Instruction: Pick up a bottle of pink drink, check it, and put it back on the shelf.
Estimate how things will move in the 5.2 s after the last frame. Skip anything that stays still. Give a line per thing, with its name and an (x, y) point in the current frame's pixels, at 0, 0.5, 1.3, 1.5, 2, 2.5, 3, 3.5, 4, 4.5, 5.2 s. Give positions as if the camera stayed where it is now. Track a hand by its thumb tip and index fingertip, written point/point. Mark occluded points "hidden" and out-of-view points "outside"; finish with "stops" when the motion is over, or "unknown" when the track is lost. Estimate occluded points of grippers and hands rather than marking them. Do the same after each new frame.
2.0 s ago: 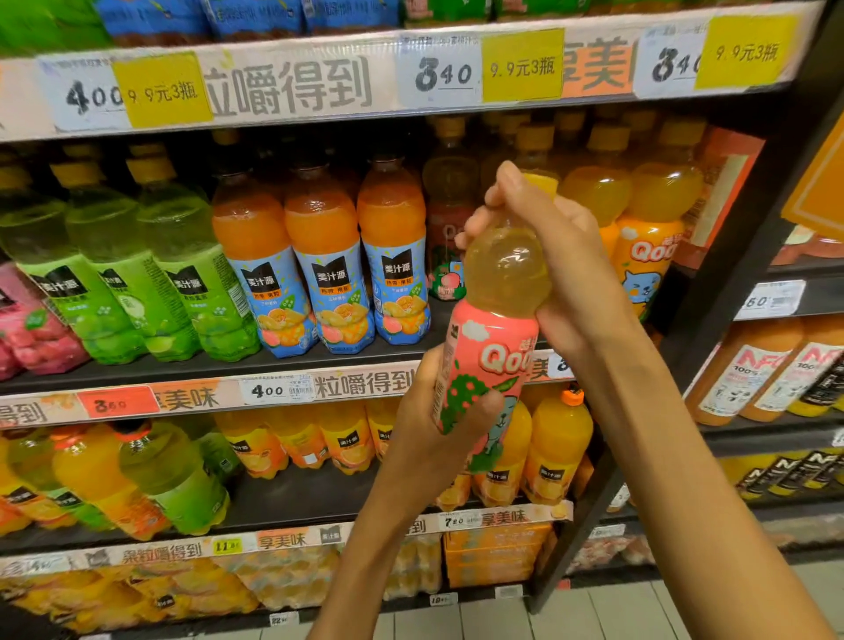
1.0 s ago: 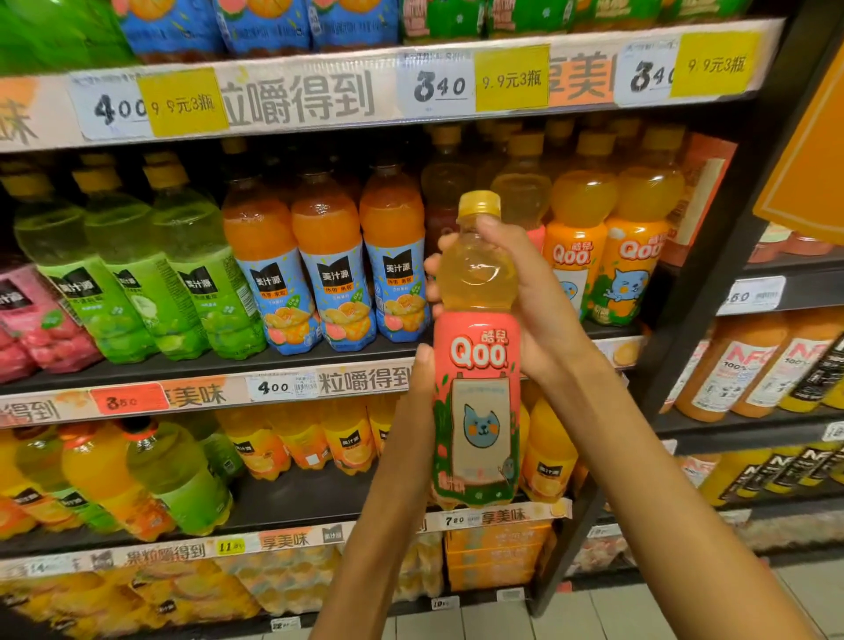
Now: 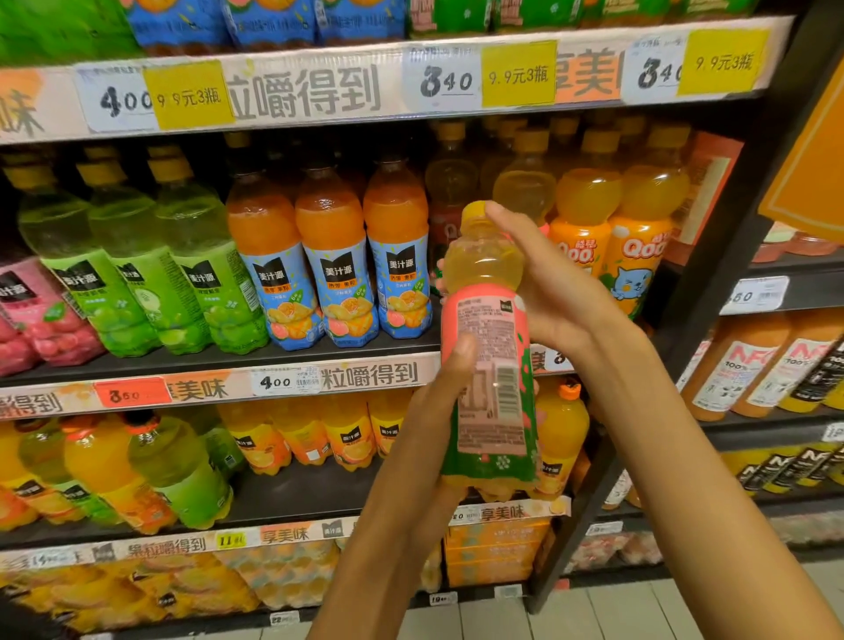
pink-label Qoo bottle: (488, 346) (494, 343) (491, 329) (496, 323) (484, 319) (467, 280) (470, 253) (461, 244) (457, 235) stops
pink-label Qoo bottle: (527, 209) (527, 209) (527, 209) (527, 209) (527, 209) (527, 209) (527, 209) (527, 209) (527, 209) (522, 231) (535, 328)
left hand: (485, 349)/(529, 357) (481, 348)/(532, 346) (523, 390)/(473, 314) (511, 406)/(472, 312) (466, 338)/(491, 340) (434, 296)/(457, 301) (490, 321)/(438, 284) (482, 311)/(429, 279) (486, 296)/(433, 266) (510, 315)/(467, 273) (535, 385)/(533, 371)
right hand: (471, 210)/(450, 238) (467, 227)/(448, 261) (491, 299)/(470, 253) (518, 249)/(474, 225) (488, 203)/(461, 218) (458, 218)/(460, 189) (441, 220)/(495, 174) (456, 225)/(490, 187) (524, 170)/(565, 176) (493, 219)/(500, 200) (530, 172)/(494, 213)

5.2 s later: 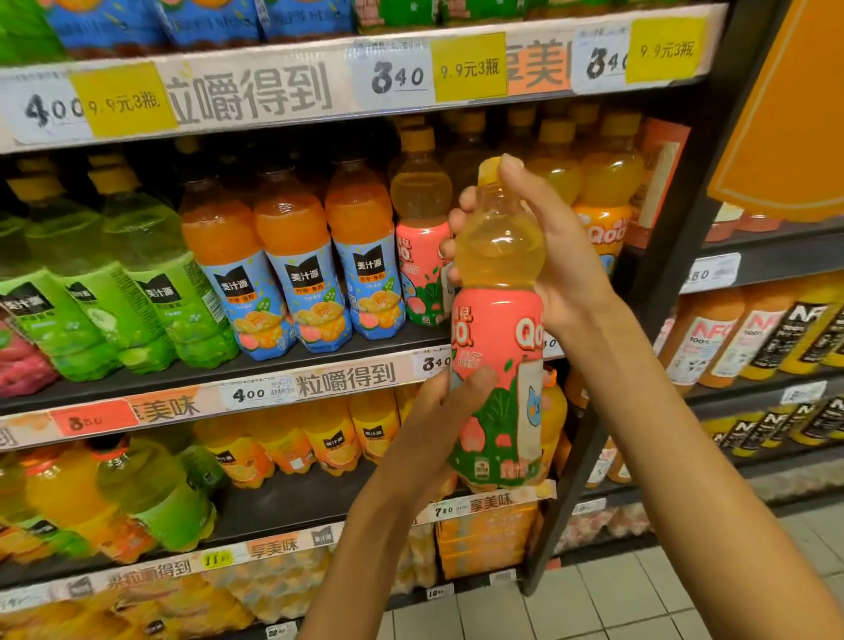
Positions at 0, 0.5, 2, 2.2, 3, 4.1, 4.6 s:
pink-label Qoo bottle: (498, 323) (475, 356) (547, 335) (547, 338) (529, 296) (534, 302) (519, 301)
left hand: (508, 377)/(507, 362) (436, 353)/(525, 390) (556, 343)/(604, 357) (570, 350)/(602, 360) (540, 386)/(513, 326) (500, 331)/(550, 346) (477, 321)/(536, 336)
right hand: (489, 166)/(456, 208) (482, 161)/(450, 213) (514, 222)/(530, 224) (506, 247)/(528, 235) (502, 196)/(503, 198) (524, 176)/(503, 199) (512, 168)/(480, 196)

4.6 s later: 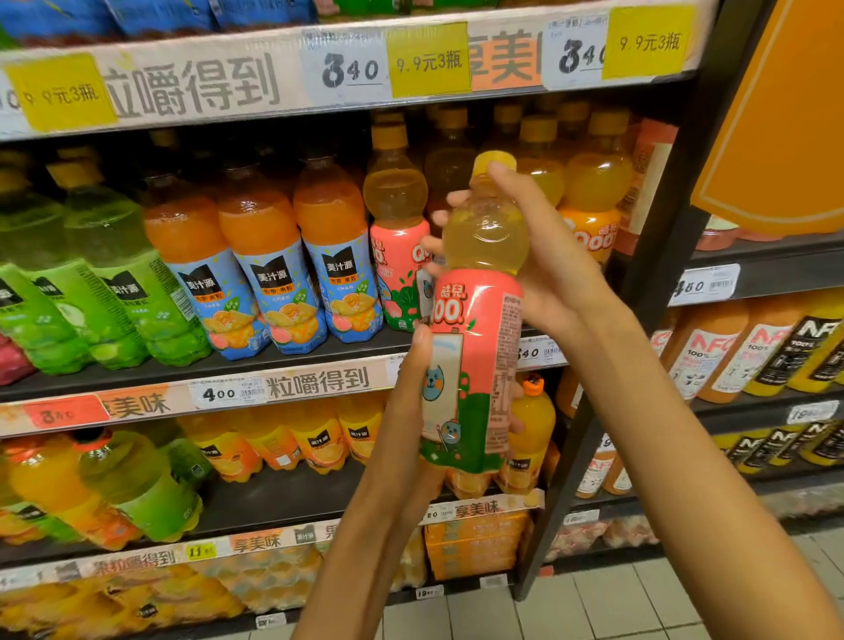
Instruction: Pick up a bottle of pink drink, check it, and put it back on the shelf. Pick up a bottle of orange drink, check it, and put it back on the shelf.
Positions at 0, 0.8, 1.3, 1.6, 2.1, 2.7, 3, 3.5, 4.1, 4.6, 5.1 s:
pink-label Qoo bottle: (477, 314) (480, 285) (494, 243) (488, 238) (467, 221) (465, 224) (458, 227) stops
orange-label Qoo bottle: (541, 182) (541, 182) (541, 182) (541, 182) (541, 182) (541, 182) (541, 182) (535, 239) (532, 332) (490, 333) (497, 344)
left hand: (432, 334)/(503, 350) (505, 362)/(470, 323) (510, 330)/(435, 274) (492, 332)/(447, 289) (485, 319)/(435, 291) (476, 308)/(438, 282) (475, 308)/(439, 281) (502, 341)/(471, 293) (544, 421)/(535, 379) (439, 344)/(536, 383) (455, 356)/(538, 383)
right hand: (477, 171)/(445, 199) (490, 163)/(470, 186) (477, 184)/(491, 156) (458, 197)/(477, 174) (464, 214)/(491, 170) (469, 196)/(497, 180) (511, 166)/(571, 147) (499, 225)/(532, 179) (568, 144)/(484, 197) (516, 150)/(459, 197) (513, 160)/(472, 208)

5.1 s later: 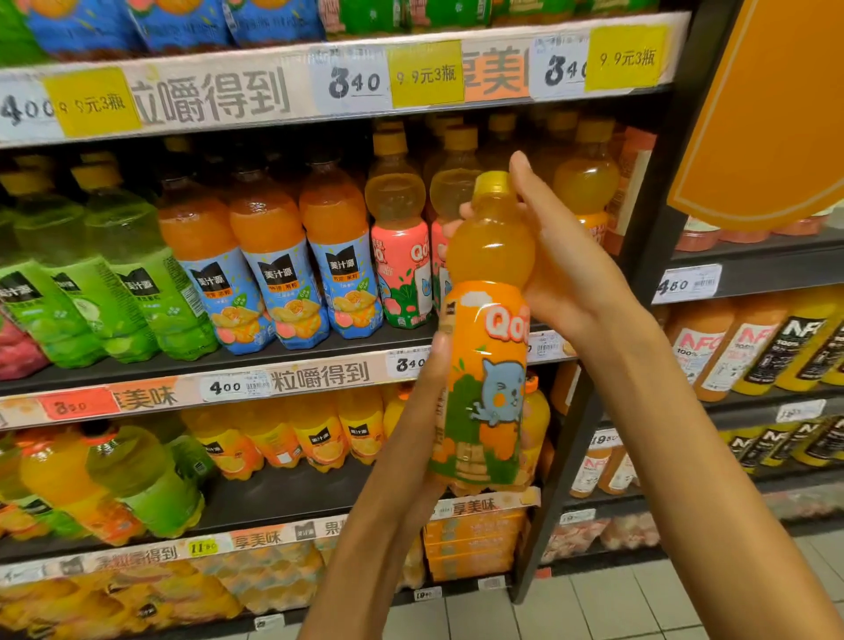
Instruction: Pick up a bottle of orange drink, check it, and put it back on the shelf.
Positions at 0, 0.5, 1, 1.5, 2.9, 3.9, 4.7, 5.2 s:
orange-label Qoo bottle: (487, 330) (496, 341) (497, 356) (491, 336) (480, 299) (474, 311) (507, 300) (532, 251)
left hand: (448, 341)/(526, 370) (458, 343)/(536, 374) (455, 307)/(501, 425) (510, 389)/(531, 369) (459, 359)/(487, 338) (455, 322)/(493, 330) (525, 366)/(508, 329) (534, 332)/(495, 285)
right hand: (503, 163)/(465, 207) (498, 179)/(481, 221) (475, 257)/(448, 286) (490, 198)/(455, 220) (516, 167)/(464, 181) (472, 184)/(450, 212) (494, 230)/(482, 222) (523, 188)/(521, 166)

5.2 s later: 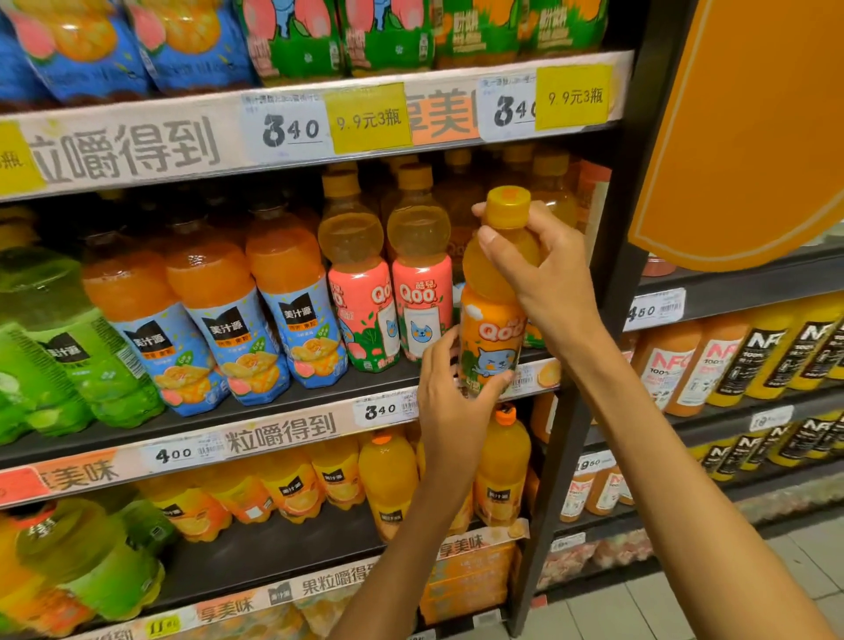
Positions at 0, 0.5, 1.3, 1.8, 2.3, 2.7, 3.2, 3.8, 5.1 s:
orange-label Qoo bottle: (496, 297) (485, 275) (477, 261) stops
orange-label Qoo bottle: (554, 211) (554, 211) (554, 211) (538, 254) (524, 290) (504, 335) (468, 379) (469, 401) (460, 355)
left hand: (507, 370)/(463, 323) (504, 348)/(456, 323) (490, 340)/(454, 306) (504, 342)/(461, 301) (540, 372)/(492, 313) (525, 415)/(492, 357) (417, 403)/(496, 401) (432, 407)/(513, 426) (486, 456)/(464, 399)
right hand: (482, 228)/(478, 206) (482, 248)/(512, 203) unknown

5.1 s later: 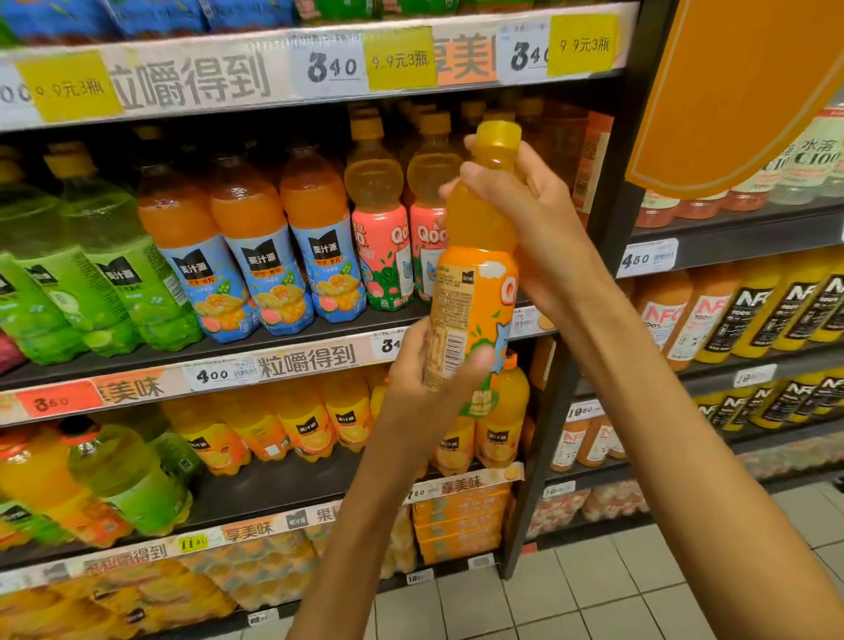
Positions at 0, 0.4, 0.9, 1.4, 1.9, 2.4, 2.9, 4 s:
orange-label Qoo bottle: (475, 271) (472, 282) (469, 263) (482, 270) (482, 293) (476, 297) (477, 273) (461, 264)
left hand: (495, 349)/(475, 314) (496, 355)/(496, 331) (500, 346)/(465, 285) (473, 328)/(488, 304) (437, 305)/(487, 323) (494, 340)/(499, 335) (499, 348)/(463, 286) (433, 290)/(499, 306)
right hand: (460, 173)/(464, 148) (451, 171)/(454, 123) (433, 236)/(429, 166) (496, 154)/(460, 172) (479, 171)/(448, 192) (466, 197)/(442, 207) (456, 282)/(445, 212) (475, 175)/(453, 166)

